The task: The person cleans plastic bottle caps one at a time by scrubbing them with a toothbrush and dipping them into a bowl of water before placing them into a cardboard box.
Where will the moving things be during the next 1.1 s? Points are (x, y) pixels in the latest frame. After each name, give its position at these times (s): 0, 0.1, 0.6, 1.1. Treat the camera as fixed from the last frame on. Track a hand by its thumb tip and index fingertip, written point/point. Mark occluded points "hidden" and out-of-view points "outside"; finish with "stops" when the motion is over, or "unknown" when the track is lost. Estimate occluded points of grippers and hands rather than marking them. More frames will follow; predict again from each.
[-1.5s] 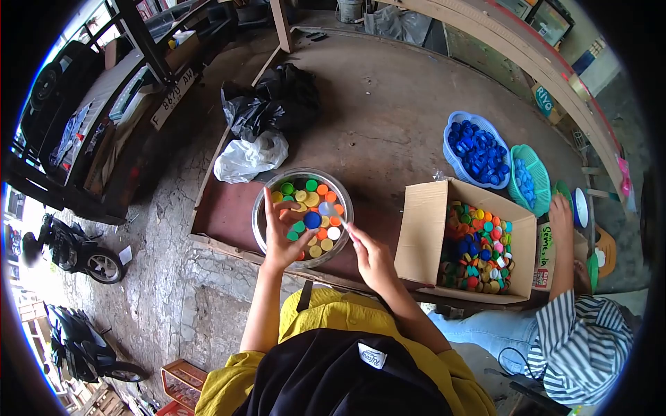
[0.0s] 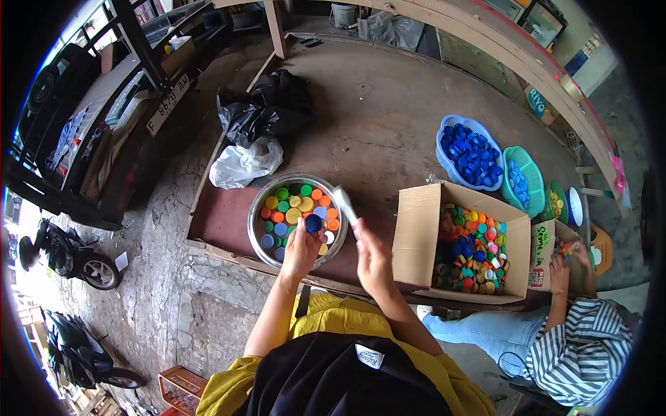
white toothbrush: (349, 210) (331, 234) (345, 232) (382, 229)
dark blue bottle cap: (313, 223) (315, 223) (329, 226) (359, 231)
left hand: (297, 219)/(316, 219) (301, 217)/(318, 217) (310, 218)/(331, 217) (341, 220)/(360, 228)
right hand: (361, 244)/(360, 220) (352, 257)/(342, 236) (368, 259)/(360, 236) (397, 259)/(393, 235)

